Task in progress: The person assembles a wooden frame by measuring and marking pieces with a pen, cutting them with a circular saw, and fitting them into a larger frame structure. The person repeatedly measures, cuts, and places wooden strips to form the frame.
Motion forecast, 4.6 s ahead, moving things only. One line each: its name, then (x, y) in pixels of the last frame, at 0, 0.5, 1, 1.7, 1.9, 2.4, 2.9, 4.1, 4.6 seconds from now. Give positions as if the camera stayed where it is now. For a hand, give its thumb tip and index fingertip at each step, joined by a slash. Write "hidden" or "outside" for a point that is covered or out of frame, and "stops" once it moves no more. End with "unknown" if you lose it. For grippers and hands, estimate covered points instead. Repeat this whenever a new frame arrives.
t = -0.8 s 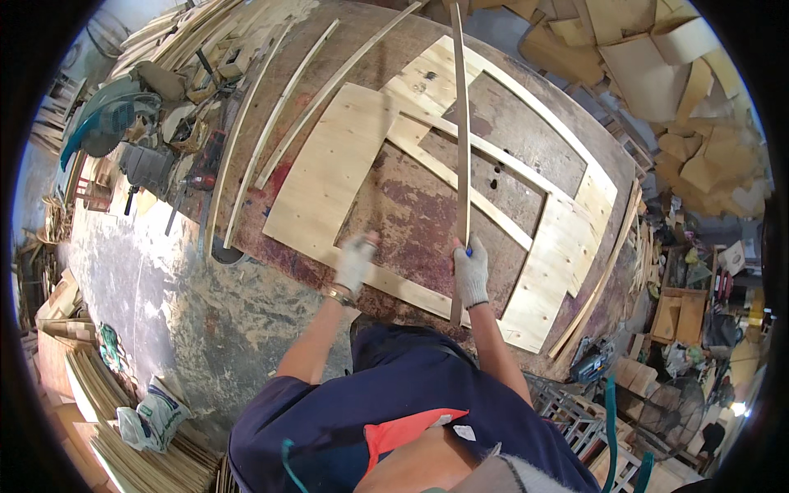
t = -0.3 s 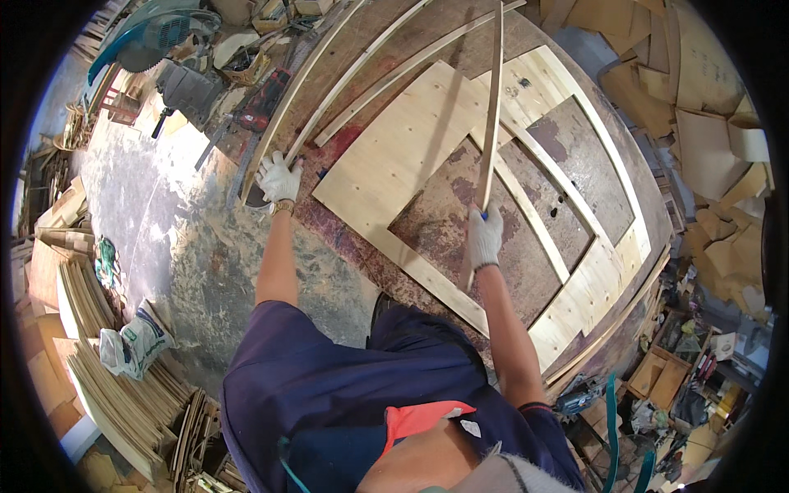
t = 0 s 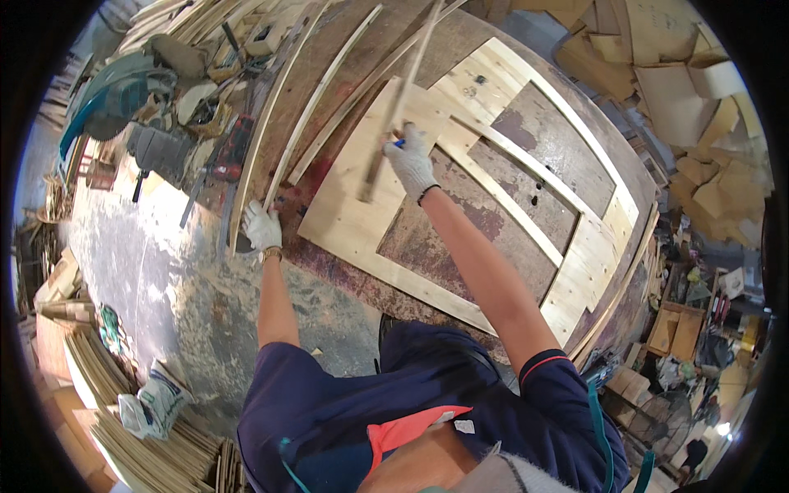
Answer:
long thin wooden strip: (408, 76) (356, 72) stops
long thin wooden strip: (314, 97) (319, 95) (433, 155) (523, 219) (538, 239) (560, 270) (544, 291) (564, 338) (578, 326)
blue marking pen: (398, 143) (453, 237) (483, 229) (522, 287) (534, 293) (526, 382) (523, 398) (516, 399) (514, 393)
left hand: (272, 205)/(256, 204) (281, 206)/(270, 207) (399, 220)/(402, 235) (501, 290)/(501, 301) (517, 339)/(506, 336) (541, 265)/(536, 260) (555, 276)/(541, 274) (567, 326)/(553, 322) (578, 283)/(569, 270)
right hand: (384, 146)/(402, 135) (441, 233)/(450, 219) (469, 224)/(474, 221) (516, 278)/(510, 279) (528, 290)/(520, 297) (524, 371)/(520, 370) (517, 388)/(514, 389) (521, 391)/(509, 395) (517, 384)/(513, 387)

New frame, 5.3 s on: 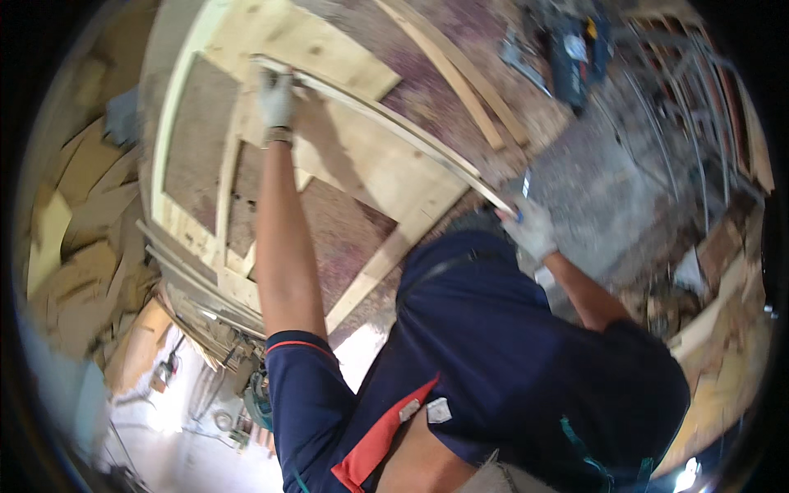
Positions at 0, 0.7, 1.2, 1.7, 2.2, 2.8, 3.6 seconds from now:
long thin wooden strip: (413, 136) (426, 149) (428, 146) (372, 111) (384, 107) (398, 102) (389, 118)
blue marking pen: (517, 213) (485, 166) (488, 159) (500, 169) (523, 179) (526, 180) (507, 173)
left hand: (288, 67)/(283, 63) (283, 69)/(278, 68) (286, 67)/(282, 65) (299, 73)/(288, 71) (316, 75)/(285, 71) (322, 70)/(289, 68) (298, 69)/(287, 66)
right hand: (498, 214)/(509, 200) (473, 195)/(475, 176) (476, 189)/(476, 173) (484, 189)/(484, 177) (501, 204)/(507, 192) (506, 210)/(512, 196) (487, 201)/(492, 181)

